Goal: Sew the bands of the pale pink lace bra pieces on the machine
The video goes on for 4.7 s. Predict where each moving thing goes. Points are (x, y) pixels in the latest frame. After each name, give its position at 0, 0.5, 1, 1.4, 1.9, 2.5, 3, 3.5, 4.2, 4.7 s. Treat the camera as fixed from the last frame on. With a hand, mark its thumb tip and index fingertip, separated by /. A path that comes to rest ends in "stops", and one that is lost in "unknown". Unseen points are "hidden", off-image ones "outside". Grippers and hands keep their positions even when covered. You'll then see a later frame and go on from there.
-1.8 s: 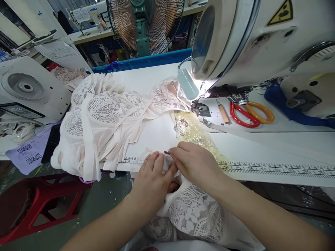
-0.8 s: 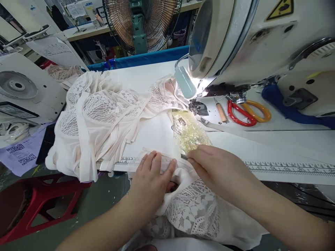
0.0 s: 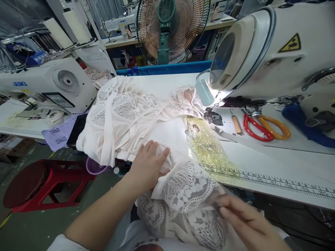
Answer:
pale pink lace bra piece: (184, 185) (204, 180) (194, 190) (195, 189) (193, 188) (196, 190) (198, 187) (197, 188) (200, 188) (202, 185)
small metal blade: (214, 203) (253, 152) (187, 166) (172, 149) (168, 149) (171, 151) (186, 154) (170, 150) (180, 152) (200, 151)
left hand: (166, 168)/(168, 149) (178, 174)/(169, 149) (175, 169)/(170, 153) (184, 179)/(175, 153) (182, 181)/(176, 155) (180, 180)/(178, 155) (179, 180)/(178, 156) (180, 175)/(178, 154) stops
right hand: (223, 209)/(221, 209) (240, 155)/(234, 155) (192, 166)/(191, 172) (180, 150)/(176, 154) (178, 152)/(172, 154) (181, 154)/(176, 155) (199, 157)/(189, 157) (181, 154)/(175, 154) (191, 153)/(184, 155) (210, 155)/(204, 157)

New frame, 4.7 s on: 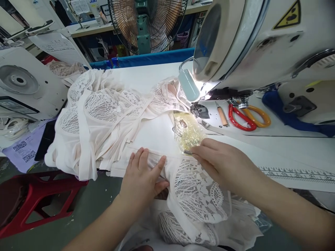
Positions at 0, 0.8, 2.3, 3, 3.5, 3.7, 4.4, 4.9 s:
pale pink lace bra piece: (193, 188) (187, 191) (192, 192) (194, 190) (196, 188) (199, 189) (203, 190) (205, 190)
small metal blade: (188, 152) (187, 162) (175, 154) (184, 156) (190, 156) (190, 156) (187, 156) (192, 156)
left hand: (167, 179)/(165, 158) (182, 187)/(172, 163) (182, 183)/(177, 161) (180, 182)/(178, 162) (181, 183)/(179, 161) (186, 184)/(184, 163) (192, 182)/(192, 161) (192, 182)/(195, 161)
right hand: (198, 156)/(192, 158) (193, 165)/(186, 166) (184, 157)/(177, 159) (198, 159)/(193, 163) (207, 161)/(199, 163) (205, 159)/(198, 163) (203, 160)/(197, 164) (207, 161)/(199, 164)

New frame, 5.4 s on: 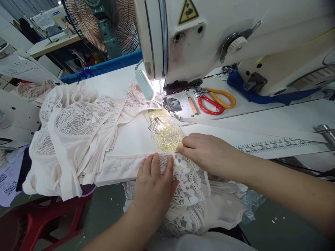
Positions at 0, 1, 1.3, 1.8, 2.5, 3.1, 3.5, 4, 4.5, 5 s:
pale pink lace bra piece: (182, 180) (184, 179) (188, 180) (192, 186) (194, 187) (194, 184) (193, 183) (194, 177) (191, 181) (194, 181)
small metal blade: (176, 151) (184, 148) (182, 148) (173, 152) (174, 152) (186, 150) (188, 150) (195, 147) (190, 149) (203, 145)
left hand: (173, 177)/(172, 157) (174, 177)/(172, 156) (184, 177)/(175, 158) (189, 177)/(183, 156) (190, 176)/(184, 156) (187, 176)/(186, 155) (186, 176)/(186, 155) (200, 180)/(189, 156) (209, 179)/(197, 154) (204, 176)/(198, 153)
right hand: (194, 151)/(184, 156) (198, 149)/(189, 153) (192, 149)/(186, 152) (184, 154)/(182, 158) (188, 155)/(185, 158) (200, 152)/(194, 156) (203, 150)/(195, 154) (205, 146)/(196, 148) (203, 150)/(197, 153) (219, 146)/(210, 149)

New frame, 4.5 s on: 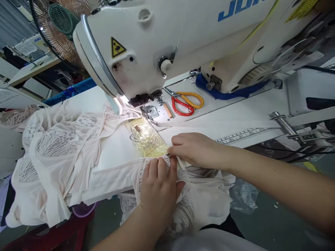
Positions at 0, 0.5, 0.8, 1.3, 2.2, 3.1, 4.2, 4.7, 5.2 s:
pale pink lace bra piece: (170, 185) (173, 185) (171, 186) (172, 186) (172, 192) (161, 192) (160, 190) (157, 189) (155, 189)
small metal blade: (168, 153) (180, 147) (170, 153) (181, 144) (170, 147) (153, 152) hidden hidden hidden
pale pink elastic strip: hidden hidden hidden (131, 162) (131, 162) (136, 154) (156, 133) hidden hidden
left hand: (186, 180)/(174, 157) (182, 178)/(175, 157) (181, 179)/(174, 157) (179, 179)/(174, 158) (179, 188)/(174, 164) (156, 187)/(154, 171) (146, 179)/(149, 166) (145, 178)/(148, 165) (142, 182)/(125, 166)
right hand: (179, 153)/(175, 156) (192, 146)/(187, 151) (180, 151)/(177, 155) (192, 143)/(185, 146) (178, 150)/(180, 153) (162, 157)/(163, 161) (161, 123)/(164, 129) unknown

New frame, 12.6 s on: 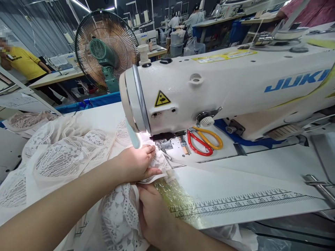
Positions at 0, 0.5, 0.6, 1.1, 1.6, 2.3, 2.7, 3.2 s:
pale pink lace bra piece: (128, 197) (127, 194) (126, 196) (124, 207) (130, 207) (125, 194) (125, 184) (126, 176)
left hand: (159, 171)/(154, 153) (145, 165)/(152, 149) (142, 164)/(154, 157) (142, 186)/(143, 192) (157, 196)/(160, 178) (151, 181)/(160, 169) (146, 163)/(157, 159) (142, 149)/(151, 148)
right hand: (132, 187)/(118, 178) (131, 181)/(120, 178) (132, 183)/(122, 181) (180, 167)/(165, 163) (170, 175)/(165, 177) (173, 175)/(162, 171) (177, 175)/(162, 169) (176, 176)/(163, 169)

